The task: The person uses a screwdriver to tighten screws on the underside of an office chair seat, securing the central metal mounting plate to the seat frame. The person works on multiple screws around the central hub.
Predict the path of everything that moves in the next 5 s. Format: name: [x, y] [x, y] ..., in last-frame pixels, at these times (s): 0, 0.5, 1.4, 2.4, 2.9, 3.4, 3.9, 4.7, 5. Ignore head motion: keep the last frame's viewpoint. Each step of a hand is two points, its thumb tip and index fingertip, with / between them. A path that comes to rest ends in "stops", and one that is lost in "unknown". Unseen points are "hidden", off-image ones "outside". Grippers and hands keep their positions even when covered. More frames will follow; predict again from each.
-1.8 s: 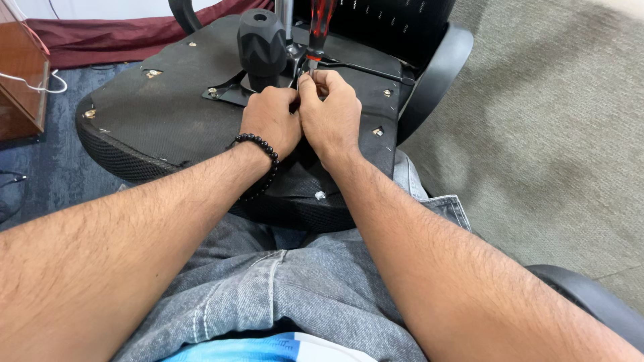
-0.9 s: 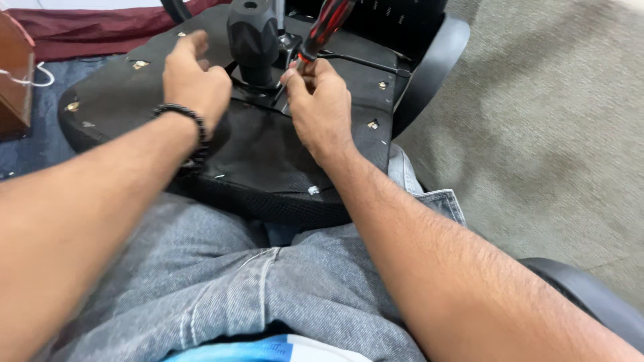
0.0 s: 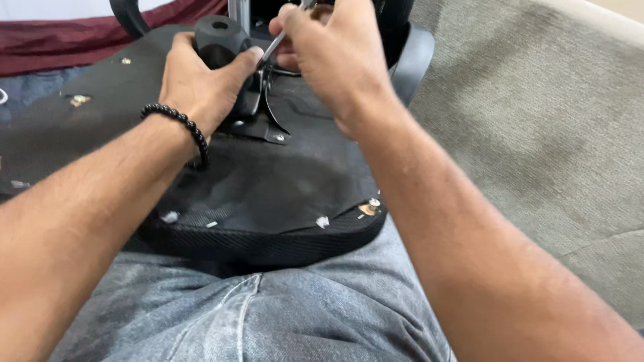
red and black screwdriver: [300, 12] outside outside outside outside outside outside outside outside
black chair seat with metal mounting plate: [216, 131] [226, 146] stops
left hand: [255, 58]/[211, 47] [273, 66]/[230, 55] [218, 0]/[222, 4] outside/[241, 24] outside outside [257, 20]/[250, 29] [266, 17]/[257, 32] [270, 15]/[261, 32]
right hand: [287, 15]/[289, 9] outside outside outside outside unknown

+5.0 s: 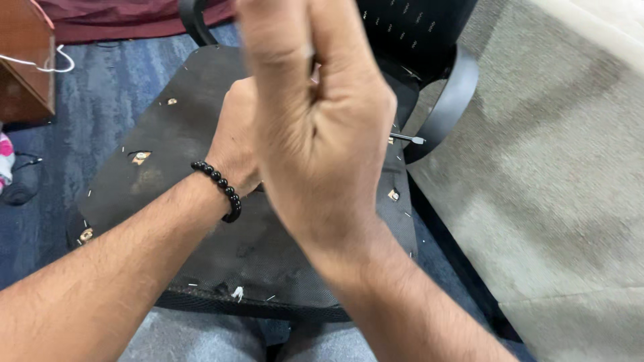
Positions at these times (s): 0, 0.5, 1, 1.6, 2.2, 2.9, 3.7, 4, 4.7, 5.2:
red and black screwdriver: [314, 75] [317, 47] [296, 53] [321, 29] [301, 33] [321, 35] [310, 64] [300, 71] [325, 58] [354, 51]
left hand: [318, 100]/[309, 105] [337, 102]/[331, 98] [328, 101]/[325, 103] [331, 56]/[322, 91] [326, 73]/[311, 66] [331, 61]/[315, 99] [339, 78]/[330, 93] [342, 91]/[330, 93] [348, 90]/[329, 97] [336, 69]/[321, 106]
right hand: [282, 68]/[253, 58] outside/[297, 40] [290, 75]/[302, 66] [291, 39]/[314, 57] [255, 44]/[286, 26] [280, 34]/[294, 47] [285, 82]/[310, 78] [228, 29]/[269, 50] [282, 47]/[292, 66] [317, 67]/[345, 62]

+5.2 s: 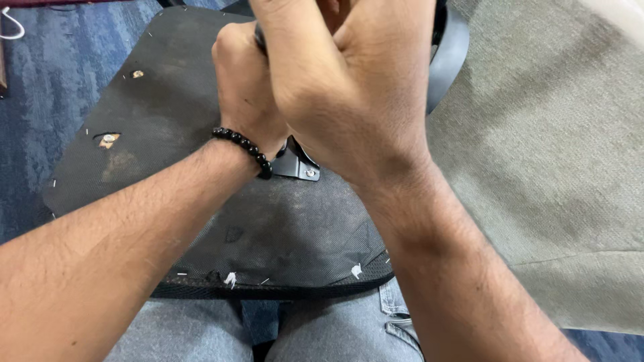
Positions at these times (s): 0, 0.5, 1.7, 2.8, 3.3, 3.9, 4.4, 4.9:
red and black screwdriver: [330, 8] [265, 73] hidden [242, 34] hidden hidden hidden hidden
left hand: [309, 29]/[294, 73] [311, 50]/[280, 27] [311, 42]/[288, 79] [285, 29]/[277, 68] [277, 49]/[281, 65] [290, 42]/[285, 63] [294, 53]/[283, 70] [296, 46]/[284, 71]
right hand: [290, 29]/[322, 22] [287, 26]/[303, 24] outside/[247, 20] [265, 14]/[274, 59] [247, 15]/[247, 40] [219, 26]/[241, 58] [202, 36]/[219, 64] [228, 32]/[240, 59]

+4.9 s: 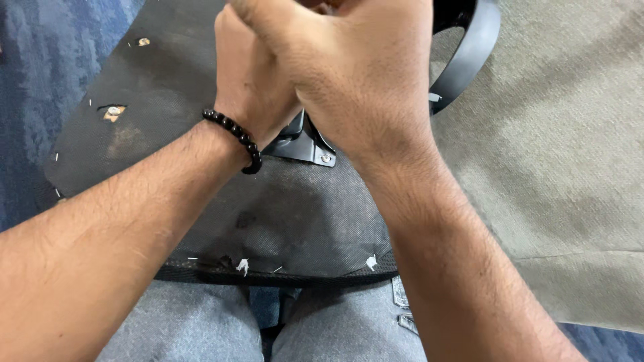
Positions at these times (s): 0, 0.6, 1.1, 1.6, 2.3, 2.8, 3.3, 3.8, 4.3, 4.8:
red and black screwdriver: hidden hidden [307, 15] [296, 6] [261, 1] [342, 8] [364, 30] [337, 18] [277, 3] outside
left hand: [325, 19]/[310, 47] [303, 19]/[303, 33] [305, 39]/[299, 46] [295, 59]/[289, 49] [293, 66]/[295, 60] [301, 58]/[288, 63] [302, 63]/[285, 57] [301, 59]/[279, 54] [306, 67]/[282, 49] [329, 0]/[324, 10]
right hand: outside/[270, 28] outside/[313, 54] outside/[334, 43] [236, 9]/[241, 21] [221, 24]/[229, 9] outside/[310, 41] outside/[321, 48] outside/[332, 49] [237, 19]/[248, 34] outside

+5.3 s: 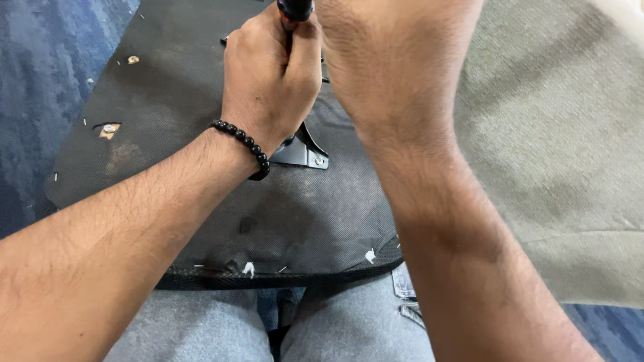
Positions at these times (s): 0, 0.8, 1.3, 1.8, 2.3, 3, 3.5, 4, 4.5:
left hand: [306, 16]/[306, 51] [315, 23]/[299, 30] [298, 28]/[302, 11] [294, 25]/[305, 34] [290, 28]/[299, 40] [283, 24]/[299, 58] [280, 32]/[301, 62] [277, 25]/[296, 65] [270, 27]/[287, 73]
right hand: outside/[357, 14] [333, 21]/[342, 35] outside/[318, 45] [342, 19]/[350, 42] [311, 31]/[315, 48] [327, 22]/[344, 31] outside/[332, 66] [340, 20]/[350, 63] [313, 8]/[334, 47]

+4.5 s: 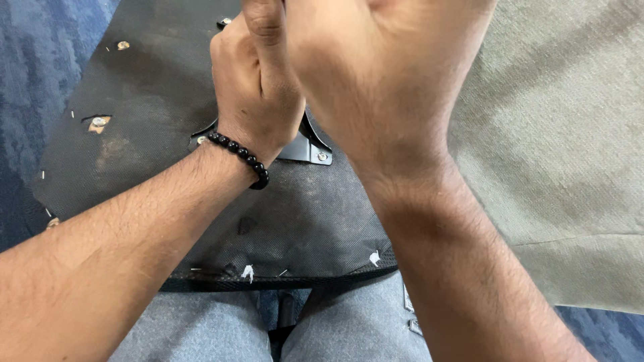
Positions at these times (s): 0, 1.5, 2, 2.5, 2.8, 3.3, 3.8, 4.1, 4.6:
red and black screwdriver: hidden hidden hidden hidden hidden [321, 4] [327, 3] [319, 1] outside
left hand: [264, 15]/[286, 64] [297, 20]/[311, 12] [295, 20]/[312, 14] [265, 10]/[294, 37] outside/[306, 48] outside/[305, 44] outside/[296, 51] outside/[300, 30] [264, 0]/[289, 77]
right hand: outside/[337, 37] outside/[346, 24] outside/[368, 41] outside/[365, 30] outside/[377, 22] unknown

